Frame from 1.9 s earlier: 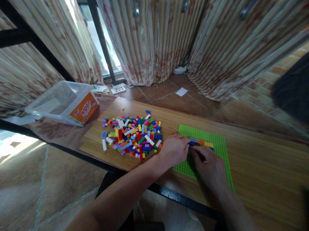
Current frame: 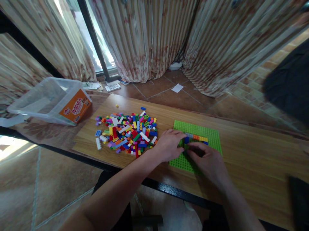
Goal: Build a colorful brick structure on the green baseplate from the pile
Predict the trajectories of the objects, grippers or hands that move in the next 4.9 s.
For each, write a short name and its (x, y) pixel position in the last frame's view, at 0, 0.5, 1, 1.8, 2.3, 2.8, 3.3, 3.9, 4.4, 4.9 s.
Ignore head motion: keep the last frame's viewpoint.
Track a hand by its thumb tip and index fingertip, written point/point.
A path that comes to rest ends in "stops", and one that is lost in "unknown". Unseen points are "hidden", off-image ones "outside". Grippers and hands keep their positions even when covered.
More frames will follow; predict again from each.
right hand: (188, 150)/(186, 145) (188, 150)/(186, 145) (188, 150)/(185, 145) (201, 143)/(198, 141) (212, 157)/(210, 153) (209, 159)/(206, 154) (208, 158)/(206, 154) (208, 146)/(205, 142) (205, 140)/(206, 143) (205, 141)/(206, 143)

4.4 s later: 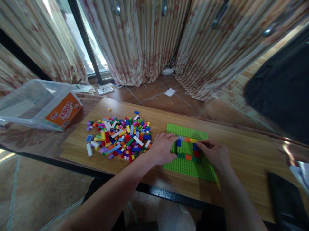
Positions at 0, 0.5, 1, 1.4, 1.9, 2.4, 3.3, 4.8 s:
left hand: (176, 155)/(179, 140) (175, 155)/(178, 140) (175, 155)/(178, 140) (174, 155)/(178, 140) (174, 157)/(179, 140) (134, 119)/(136, 114) (128, 125)/(130, 125) (108, 125)/(113, 119)

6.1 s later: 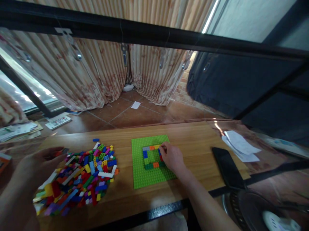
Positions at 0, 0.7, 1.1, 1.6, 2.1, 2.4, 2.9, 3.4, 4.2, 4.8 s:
small gray brick: (65, 151) (129, 144) (136, 149) (146, 155) (146, 154) (146, 153) (146, 154) (147, 151) (154, 145) (156, 149)
small orange brick: (58, 154) (123, 145) (145, 154) (143, 156) (138, 143) (114, 144) hidden hidden hidden hidden
left hand: (68, 153)/(66, 154) (129, 148)/(129, 144) (149, 156)/(151, 156) (147, 157)/(148, 155) (137, 148)/(140, 143) (120, 146)/(121, 143) (96, 157)/(97, 155) (97, 159)/(98, 159) (142, 152)/(145, 146) (144, 159)/(146, 152)
right hand: (161, 148)/(161, 150) (157, 144)/(155, 147) (147, 150)/(143, 153) (147, 151)/(141, 155) (147, 150)/(143, 149) (147, 150)/(143, 150) (147, 153)/(144, 151) (146, 155)/(145, 149) (152, 150)/(152, 145) (157, 151)/(154, 148)

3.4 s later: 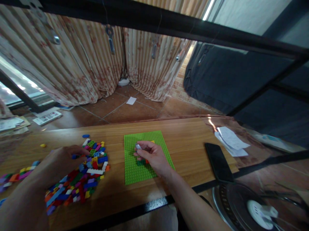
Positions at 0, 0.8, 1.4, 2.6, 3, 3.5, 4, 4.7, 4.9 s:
small gray brick: (138, 147) (146, 141) (148, 145) (144, 149) stops
left hand: (87, 156)/(88, 156) (134, 148)/(137, 142) (136, 155)/(139, 148) (136, 156)/(140, 150) (139, 156)/(141, 148) (146, 160)/(144, 151) stops
right hand: (137, 152)/(137, 145) (143, 146)/(144, 141) (150, 147)/(147, 144) (148, 151)/(144, 149) (150, 149)/(146, 148) (154, 146)/(152, 143) (152, 148)/(151, 146) stops

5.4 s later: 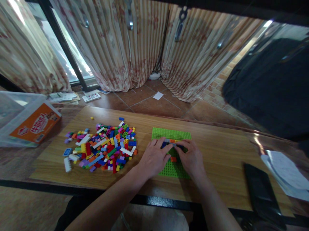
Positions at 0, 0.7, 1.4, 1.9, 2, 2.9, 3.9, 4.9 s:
left hand: (169, 155)/(173, 146) (169, 155)/(172, 146) (169, 154)/(172, 146) (170, 153)/(173, 146) (170, 153)/(173, 146) (170, 154)/(174, 147) (170, 153)/(172, 144) (163, 143)/(165, 135)

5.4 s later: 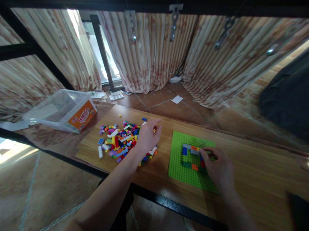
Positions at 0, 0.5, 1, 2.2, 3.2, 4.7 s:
long white brick: (151, 153) (151, 153) (154, 149) (212, 154) (199, 155) (198, 161)
left hand: (160, 126)/(162, 121) (153, 123)/(157, 120) (157, 127)/(160, 124) (181, 152)/(185, 150) (181, 155)/(184, 153) (194, 166)/(193, 153)
right hand: (201, 149)/(202, 151) (156, 157)/(155, 151) (155, 153)/(155, 151) (213, 156)/(211, 158) (197, 157)/(198, 155) (199, 154)/(200, 153)

